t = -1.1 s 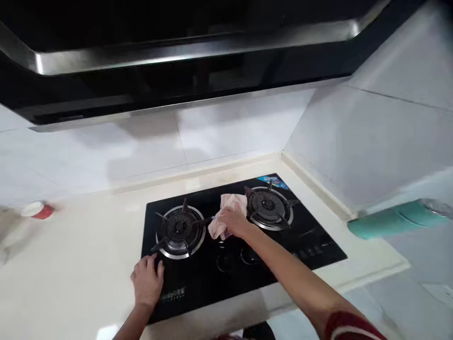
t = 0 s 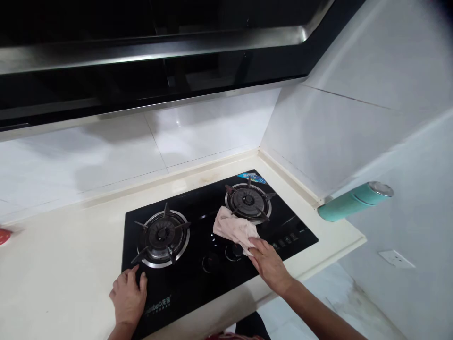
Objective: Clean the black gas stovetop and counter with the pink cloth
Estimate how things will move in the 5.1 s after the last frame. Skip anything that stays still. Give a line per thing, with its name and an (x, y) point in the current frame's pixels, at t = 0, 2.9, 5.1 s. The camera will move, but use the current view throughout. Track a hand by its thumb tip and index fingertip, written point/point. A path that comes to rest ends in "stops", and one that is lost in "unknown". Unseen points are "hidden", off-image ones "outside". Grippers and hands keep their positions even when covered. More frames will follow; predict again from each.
pink cloth: (236, 230) (256, 182) (217, 217)
right hand: (252, 255)/(247, 253) (245, 178)/(241, 176) (206, 246)/(204, 238)

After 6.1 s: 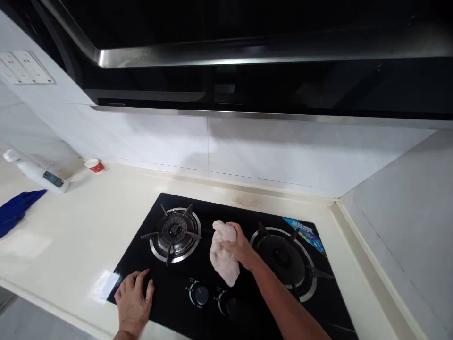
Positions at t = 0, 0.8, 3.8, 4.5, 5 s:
pink cloth: (224, 253) (224, 263) (334, 277) (316, 323) (320, 301)
left hand: (149, 280)/(148, 272) (149, 281)/(148, 273) (204, 297)/(203, 286) (259, 257)/(258, 256) (256, 256)/(255, 257)
right hand: (224, 244)/(224, 225) (227, 290)/(214, 265) (322, 266)/(336, 257) (308, 319)/(310, 304) (312, 292)/(316, 281)

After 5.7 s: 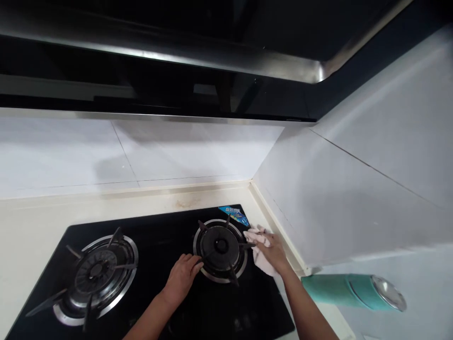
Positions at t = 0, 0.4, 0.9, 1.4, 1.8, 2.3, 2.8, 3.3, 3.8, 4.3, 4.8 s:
pink cloth: (245, 242) (242, 227) (253, 236) (229, 214) (201, 216) (215, 217) (183, 230) (185, 234) (181, 259) (185, 242) (182, 275)
left hand: (202, 264)/(203, 263) (202, 265)/(204, 262) (203, 266)/(205, 263) (204, 268)/(205, 264) (204, 266)/(205, 265) (205, 270)/(204, 265) (159, 242)/(158, 236) (194, 232)/(192, 217) (190, 251)/(190, 239) (194, 235)/(198, 225) (187, 265)/(192, 251)

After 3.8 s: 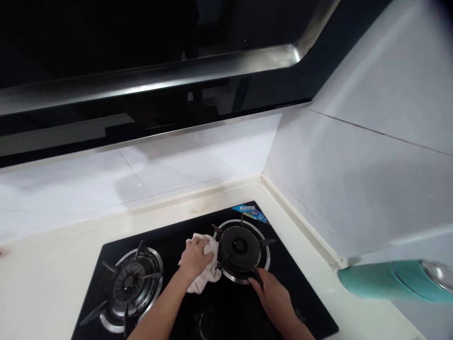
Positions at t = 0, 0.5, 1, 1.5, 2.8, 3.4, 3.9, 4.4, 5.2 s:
pink cloth: (202, 263) (204, 246) (205, 279) (210, 282) (212, 274) (221, 235) (223, 236) (220, 252) (275, 300)
black burner grate: (240, 246) (240, 246) (240, 246) (243, 243) (273, 219) (264, 210) (261, 209) stops
left hand: (210, 255)/(209, 243) (212, 239)/(214, 229) (209, 269)/(213, 255) (215, 270)/(216, 258) (216, 265)/(220, 254) (230, 225)/(231, 219) (239, 229)/(233, 220) unknown
right hand: (253, 280)/(253, 274) (255, 279)/(253, 271) (257, 276)/(253, 269) (263, 258)/(257, 255) (289, 236)/(286, 236) (274, 227)/(274, 227) (269, 235)/(272, 231) (229, 269)/(226, 245) (314, 285)/(304, 280)

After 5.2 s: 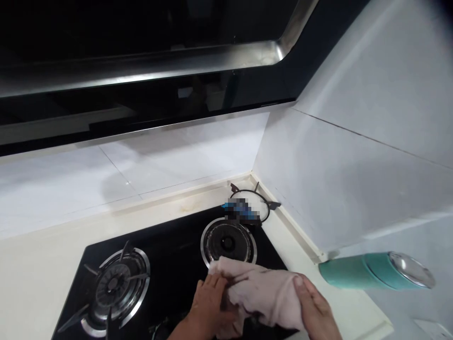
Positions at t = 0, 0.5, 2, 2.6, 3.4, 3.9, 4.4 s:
pink cloth: (258, 295) (251, 275) (262, 295) (211, 290) (260, 286) (255, 265) (252, 250)
left hand: (238, 319)/(230, 285) (216, 294)/(219, 282) (190, 248)/(190, 242) (187, 247)/(189, 243) stops
right hand: (295, 279)/(286, 275) (260, 268)/(266, 248) (246, 270)/(241, 265) (192, 262)/(189, 245) (253, 251)/(256, 250) (241, 227)/(241, 234) (250, 228)/(247, 225)

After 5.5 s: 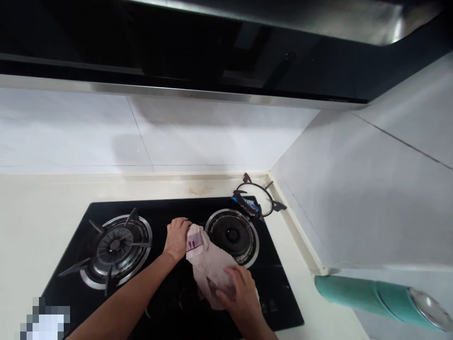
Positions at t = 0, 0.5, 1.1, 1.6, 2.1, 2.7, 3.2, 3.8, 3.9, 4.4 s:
pink cloth: (214, 267) (220, 272) (206, 267) (191, 242) (201, 229) (196, 223) (185, 238) (200, 216) (199, 217) (178, 249)
left hand: (189, 230)/(193, 226) (210, 257)/(210, 245) (201, 243)/(194, 245) (210, 219)/(213, 209) (224, 210)/(232, 207) (222, 212)/(229, 210) (212, 221)/(216, 221) (241, 212)/(243, 215) (236, 211)/(240, 213) (209, 231)/(215, 223)
right hand: (222, 290)/(223, 272) (237, 287)/(231, 291) (212, 258)/(209, 240) (237, 222)/(234, 214) (273, 269)/(269, 258) stops

